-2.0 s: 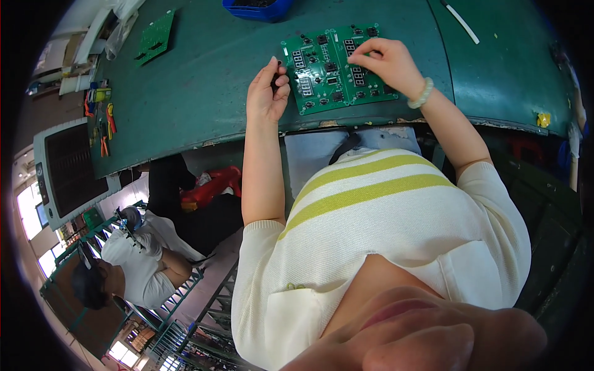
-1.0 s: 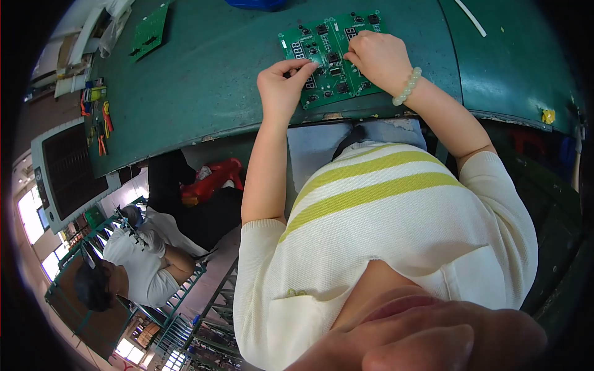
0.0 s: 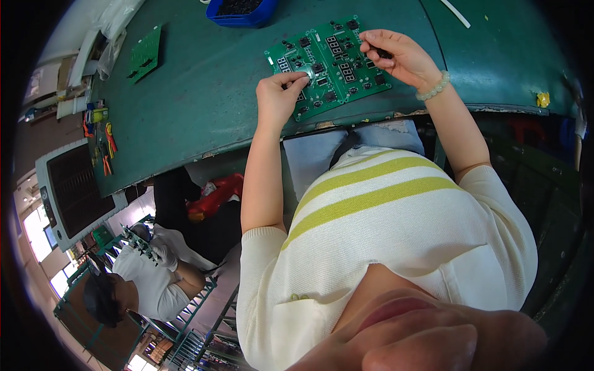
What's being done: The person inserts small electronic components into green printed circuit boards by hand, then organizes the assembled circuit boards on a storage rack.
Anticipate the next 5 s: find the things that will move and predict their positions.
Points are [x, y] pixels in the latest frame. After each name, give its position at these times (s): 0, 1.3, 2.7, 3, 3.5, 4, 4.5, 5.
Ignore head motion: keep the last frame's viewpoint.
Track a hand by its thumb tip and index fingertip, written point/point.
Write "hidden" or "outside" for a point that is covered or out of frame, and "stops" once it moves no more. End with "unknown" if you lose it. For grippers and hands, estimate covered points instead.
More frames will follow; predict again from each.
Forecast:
handful of small black components: [286, 85] [287, 87] [273, 108] [278, 108] [275, 109] [277, 109] [280, 110] [273, 116]
left hand: [305, 79]/[303, 74] [306, 80]/[303, 75] [267, 88]/[276, 86] [275, 88]/[280, 83] [291, 96]/[288, 95] [291, 99]/[289, 95] [291, 99]/[289, 94] [267, 100]/[275, 96]
right hand: [372, 37]/[358, 37] [364, 53]/[360, 51] [360, 58]/[362, 57] [359, 51]/[359, 50] [377, 38]/[363, 39] [354, 66]/[347, 63] [347, 75]/[348, 73] [343, 69]/[348, 68]

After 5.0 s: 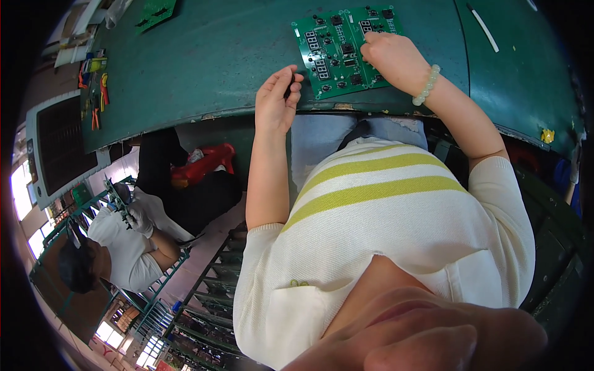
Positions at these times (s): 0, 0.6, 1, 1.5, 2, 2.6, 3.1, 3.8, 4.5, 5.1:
handful of small black components: [289, 88] [292, 87] [314, 95] [293, 98] [299, 89] [302, 89] [299, 86] [287, 95] [317, 103] [309, 90]
left hand: [287, 70]/[295, 68] [302, 76]/[306, 76] [331, 84]/[330, 88] [307, 85]/[310, 84] [318, 77]/[313, 71] [314, 80]/[312, 75] [312, 78]/[308, 73] [285, 79]/[295, 70] [320, 86]/[325, 82] [334, 80]/[330, 79]
right hand: [373, 57]/[378, 57] [347, 63]/[349, 59] [347, 94]/[342, 91] [345, 58]/[345, 53] [343, 50]/[340, 44] [404, 52]/[389, 44] [417, 63]/[406, 58] [402, 78]/[401, 73] [413, 67]/[397, 56] [416, 76]/[404, 66]

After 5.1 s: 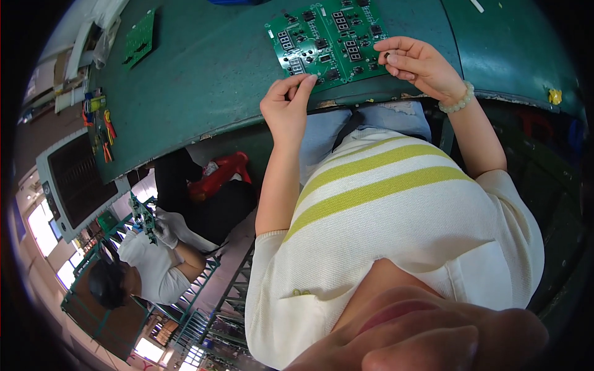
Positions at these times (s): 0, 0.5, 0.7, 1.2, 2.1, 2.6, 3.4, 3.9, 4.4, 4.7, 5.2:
handful of small black components: [289, 95] [275, 96] [270, 96] [257, 98] [287, 108] [333, 107] [304, 109] [300, 97] [306, 94] hidden hidden
handful of small black components: [387, 57] [408, 56] [400, 58] [383, 62] hidden hidden hidden hidden hidden hidden hidden
left hand: [310, 80]/[307, 78] [310, 82]/[310, 76] [310, 81]/[311, 76] [251, 82]/[262, 67] [286, 88]/[290, 85] [350, 98]/[354, 104] [303, 84]/[310, 82] [310, 89]/[314, 84] [316, 89]/[320, 83] [326, 86]/[332, 86] [323, 84]/[327, 74]
right hand: [392, 57]/[377, 49] [387, 59]/[383, 55] [375, 62]/[378, 54] [375, 66]/[378, 62] [376, 60]/[378, 57] [367, 109]/[364, 102] [358, 59]/[359, 59] [350, 66]/[348, 62] [349, 59]/[348, 54] [346, 95]/[340, 83] [372, 54]/[371, 49]

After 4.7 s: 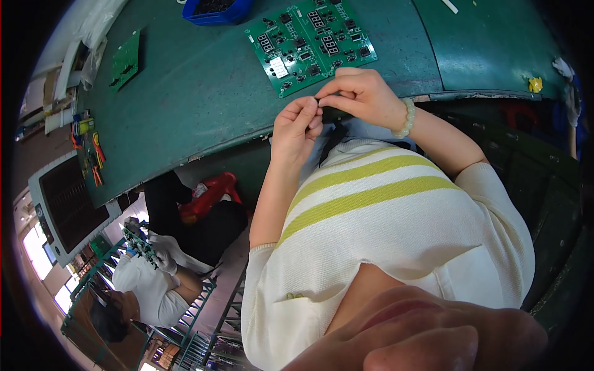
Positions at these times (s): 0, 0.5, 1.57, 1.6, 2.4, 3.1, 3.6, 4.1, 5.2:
green circuit board with digit displays: [140, 245] [140, 245] [140, 245] [140, 245] [140, 245] [140, 245] [140, 245] [140, 245] [179, 97]
left hand: [309, 101]/[315, 101] [306, 99]/[309, 89] [301, 73]/[297, 71] [301, 73]/[296, 71] [263, 90]/[271, 89] [284, 89]/[282, 88] [285, 92]/[281, 90] [284, 96]/[280, 90] [190, 110]/[180, 113]
right hand: [329, 109]/[322, 97] [351, 66]/[350, 61] [342, 76]/[344, 74] [343, 76]/[345, 75] [394, 36]/[380, 33] [394, 40]/[384, 36] [390, 43]/[380, 39] [388, 44]/[379, 41] [320, 80]/[316, 50]

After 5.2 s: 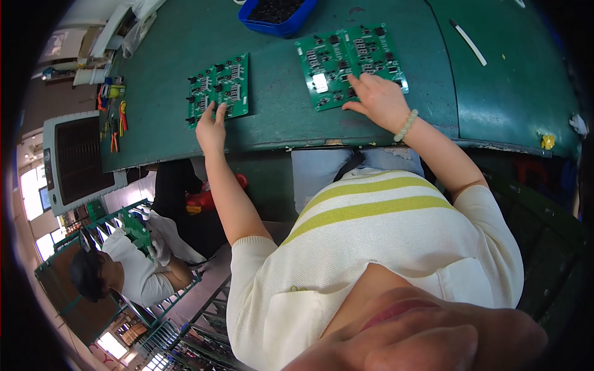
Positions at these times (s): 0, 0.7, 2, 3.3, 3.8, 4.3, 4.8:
green circuit board with digit displays: [351, 66] [380, 16] stops
green circuit board with digit displays: [219, 90] [336, 91] [345, 98] stops
handful of small black components: hidden hidden [291, 75] hidden [281, 84] [294, 81] hidden
handful of small black components: hidden [394, 65] hidden [400, 57] [401, 54] [390, 57] hidden
left hand: [224, 104]/[213, 104] [347, 121]/[338, 112] [308, 69]/[302, 74] [311, 71]/[306, 70] [279, 65]/[287, 64] [302, 59]/[305, 59] [335, 68]/[327, 61]
right hand: [350, 107]/[353, 79] [387, 50]/[380, 47] [385, 60]/[384, 57] [398, 44]/[386, 36] [403, 40]/[391, 38] [371, 57]/[371, 52] [360, 70]/[367, 66]

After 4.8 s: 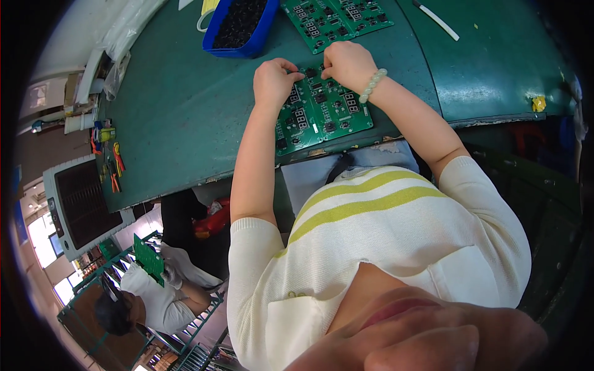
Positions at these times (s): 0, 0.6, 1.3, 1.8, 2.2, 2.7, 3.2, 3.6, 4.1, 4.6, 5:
handful of small black components: hidden hidden hidden [276, 73] hidden hidden hidden hidden hidden [246, 100] [258, 109]
handful of small black components: hidden hidden hidden hidden hidden hidden [360, 40] [354, 45] [353, 43] [350, 52] [348, 53]
left hand: [303, 77]/[294, 72] [294, 76]/[293, 74] [285, 81]/[281, 76] [289, 76]/[285, 73] [292, 77]/[288, 72] [297, 77]/[291, 76] [292, 76]/[289, 72] [292, 82]/[286, 77] [293, 80]/[288, 77] [243, 82]/[249, 77] [254, 87]/[261, 83]
right hand: [328, 74]/[334, 68] [334, 73]/[334, 70] [328, 77]/[331, 73] [331, 73]/[334, 70] [330, 72]/[333, 69] [333, 53]/[330, 50] [359, 27]/[348, 27] [353, 28]/[341, 27] [354, 26]/[344, 35] [339, 39]/[329, 38] [336, 43]/[329, 41]

